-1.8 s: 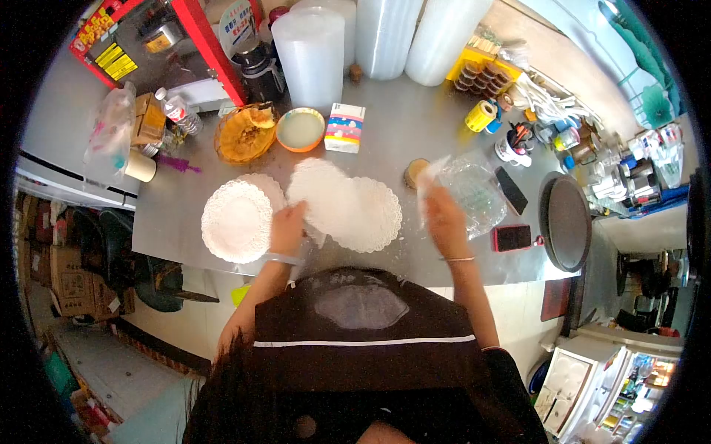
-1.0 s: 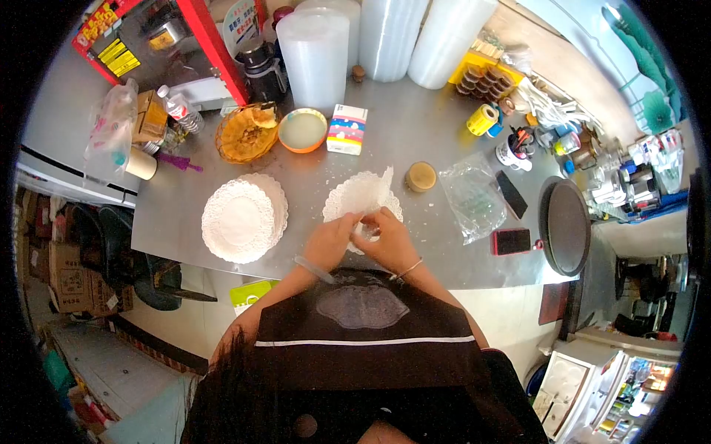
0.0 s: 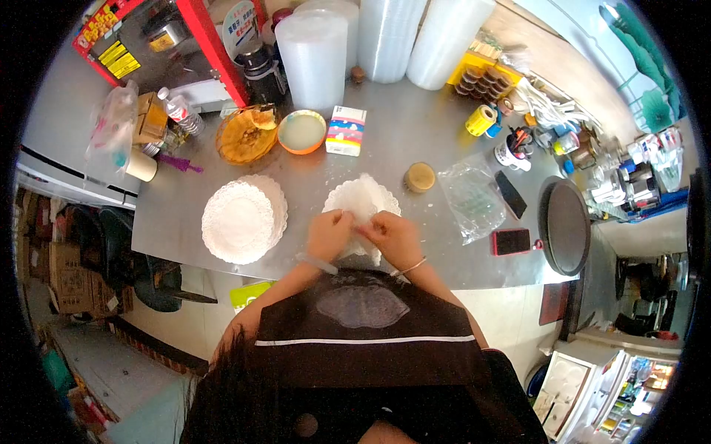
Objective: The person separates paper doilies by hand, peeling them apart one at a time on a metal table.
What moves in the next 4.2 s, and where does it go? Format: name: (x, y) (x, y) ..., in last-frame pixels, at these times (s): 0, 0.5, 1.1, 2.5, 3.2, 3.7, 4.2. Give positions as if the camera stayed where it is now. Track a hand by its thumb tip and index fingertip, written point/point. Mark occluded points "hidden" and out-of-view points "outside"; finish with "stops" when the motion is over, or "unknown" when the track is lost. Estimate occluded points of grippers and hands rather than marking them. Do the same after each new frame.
white paper doilies: (364, 213) (349, 203) (353, 191) (348, 199) (341, 171) (338, 175) (336, 165)
left hand: (352, 213)/(350, 223) (266, 207)/(264, 206) (359, 207)/(354, 205) (341, 210)/(339, 203) (340, 214)/(339, 192) (319, 205)/(318, 195) (322, 196)/(325, 207)
right hand: (363, 227)/(374, 229) (415, 206)/(422, 216) (357, 220)/(371, 220) (351, 219)/(349, 209) (359, 192)/(355, 197) (363, 192)/(370, 197) (338, 220)/(346, 214)

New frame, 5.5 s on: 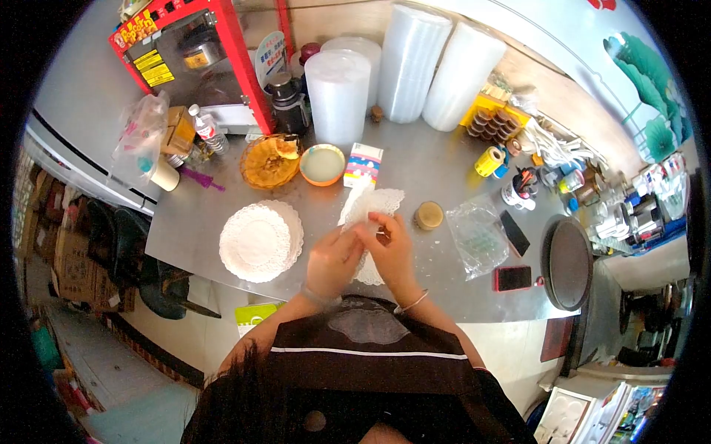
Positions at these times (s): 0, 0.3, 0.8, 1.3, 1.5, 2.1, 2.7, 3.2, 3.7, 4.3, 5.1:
white paper doilies: (367, 209) (372, 208) (352, 213) (352, 215) (351, 224) (359, 229) (366, 244) (378, 247) (368, 237) (368, 231) (375, 244)
left hand: (362, 244)/(360, 228) (358, 248)/(362, 223) (372, 260)/(375, 248) (343, 240)/(341, 232) (316, 226)/(313, 222) (307, 234)/(322, 228) (339, 248)/(337, 251) (359, 247)/(340, 233) (342, 232)/(348, 227) (353, 245)/(351, 232) (353, 245)/(356, 232)
right hand: (366, 230)/(371, 216) (381, 228)/(378, 220) (381, 228)/(386, 226) (390, 225)/(394, 226) (387, 228)/(392, 230) (399, 229)/(399, 218) (390, 233)/(390, 227) (404, 249)/(420, 237) (402, 241)/(410, 214) (392, 247)/(401, 226) (395, 249)/(394, 234)

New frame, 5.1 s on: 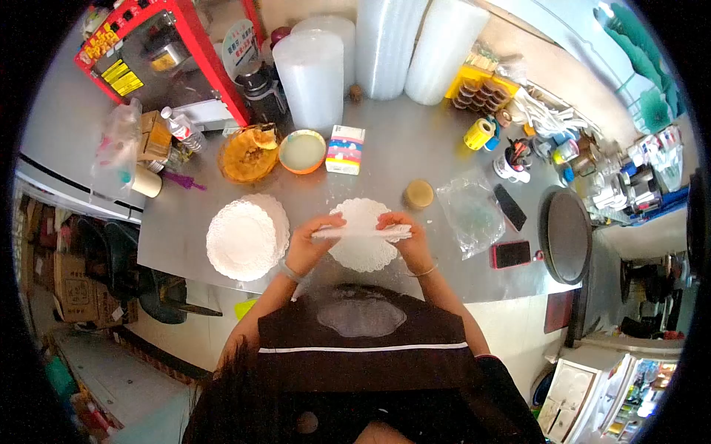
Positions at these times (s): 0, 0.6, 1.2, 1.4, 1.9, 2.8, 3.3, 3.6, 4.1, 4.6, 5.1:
white paper doilies: (361, 233) (358, 228) (355, 234) (349, 219) (241, 239) stops
white paper doilies: hidden hidden hidden hidden (358, 232) (349, 233) (358, 231) (355, 237) (361, 239) (357, 235) (355, 212)
left hand: (338, 236)/(340, 221) (336, 235)/(336, 222) (333, 232)/(332, 221) (321, 230)/(323, 224) (226, 259)/(221, 260) (331, 238)/(337, 233) (322, 238)/(309, 226) (345, 242)/(346, 211) (344, 251)/(326, 227) (326, 239)/(328, 227) (315, 217)/(313, 209)
right hand: (383, 235)/(381, 220) (379, 234)/(378, 213) (375, 233)/(375, 212) (374, 222)/(376, 204) (361, 267)/(363, 239) (396, 231)/(388, 235) (380, 231)/(379, 239) (358, 246)/(361, 246) (421, 196)/(426, 195) (394, 240)/(390, 249) (402, 199)/(394, 202)

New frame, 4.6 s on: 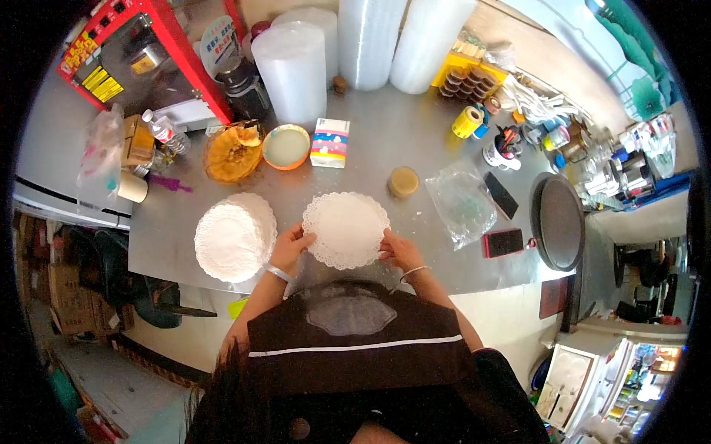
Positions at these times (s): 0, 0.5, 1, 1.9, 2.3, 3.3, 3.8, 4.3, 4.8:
white paper doilies: (345, 230) (341, 208) (329, 214) (353, 217) (334, 214) (358, 221) (334, 218) (334, 219) (344, 235)
left hand: (314, 236)/(316, 224) (301, 214)/(299, 206) (309, 228)/(304, 210) (330, 228)/(331, 220) (280, 227)/(277, 207) (330, 227)/(338, 235) (326, 227)/(330, 236) (306, 226)/(304, 223) (333, 229)/(334, 234)
right hand: (384, 234)/(380, 243) (389, 192)/(381, 196) (371, 224)/(371, 229) (343, 244)/(349, 244) (387, 222)/(390, 222) (354, 235)/(353, 225) (339, 242)/(343, 231) (364, 232)/(372, 232) (345, 244)/(352, 242)

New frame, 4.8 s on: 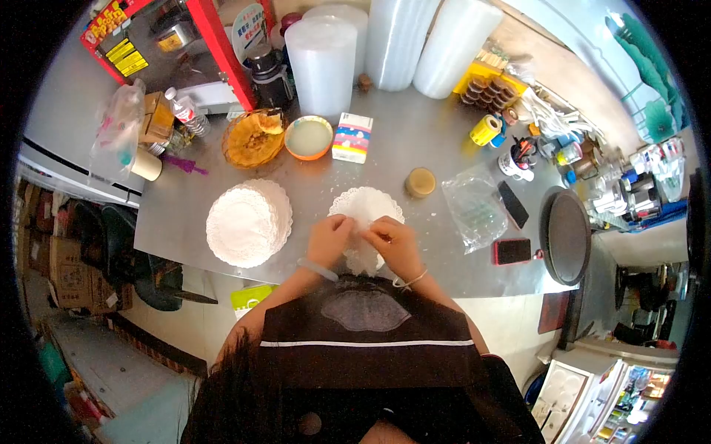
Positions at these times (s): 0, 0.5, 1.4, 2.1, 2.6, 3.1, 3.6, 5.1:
white paper doilies: (362, 228) (371, 204) (356, 212) (356, 212) (366, 196) (358, 205) (357, 206) (367, 209)
left hand: (352, 220)/(352, 226) (337, 213)/(340, 218) (331, 217)/(329, 212) (334, 218)/(329, 214) (347, 216)/(345, 209) (320, 210)/(318, 200) (361, 218)/(356, 217) (327, 217)/(327, 200)
right hand: (365, 235)/(371, 234) (365, 230)/(365, 219) (380, 225)/(392, 230) (372, 224)/(380, 230) (376, 224)/(382, 220) (397, 212)/(407, 191) (367, 226)/(373, 223) (424, 201)/(423, 199)

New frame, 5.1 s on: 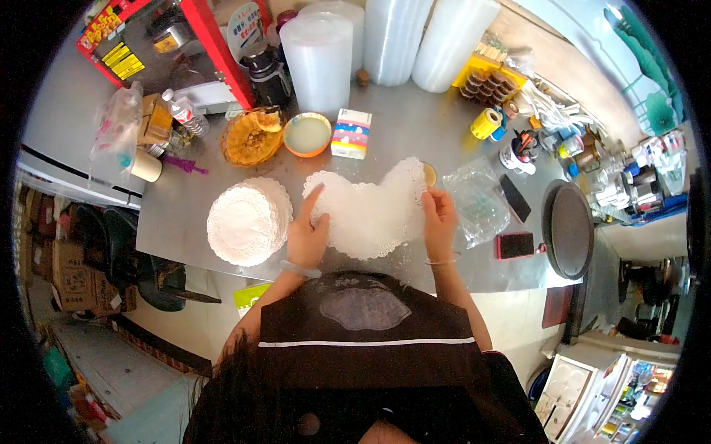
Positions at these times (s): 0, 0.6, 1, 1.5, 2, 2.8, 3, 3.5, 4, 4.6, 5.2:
white paper doilies: (367, 205) (368, 209) (367, 205) (367, 205) (241, 224) stops
white paper doilies: hidden hidden hidden hidden (365, 220) (359, 240) (359, 227) (347, 209) (328, 213) (354, 221) (366, 222)
left hand: (327, 214)/(326, 196) (311, 195)/(289, 173) (345, 219)/(345, 205) (345, 218)/(341, 210) (231, 238)/(227, 240) (343, 221)/(342, 242) (343, 220)/(340, 240) (325, 219)/(335, 220) (320, 219)/(322, 209) (330, 228)/(332, 215) (359, 220)/(350, 219)
right hand: (424, 196)/(423, 194) (394, 212)/(400, 189) (394, 215)/(396, 193) (388, 216)/(391, 197) (376, 238)/(381, 218) (374, 245)/(378, 241) (374, 243)/(380, 238) (398, 218)/(388, 219) (423, 179)/(429, 180) (394, 219)/(393, 226) (365, 235)/(377, 240)

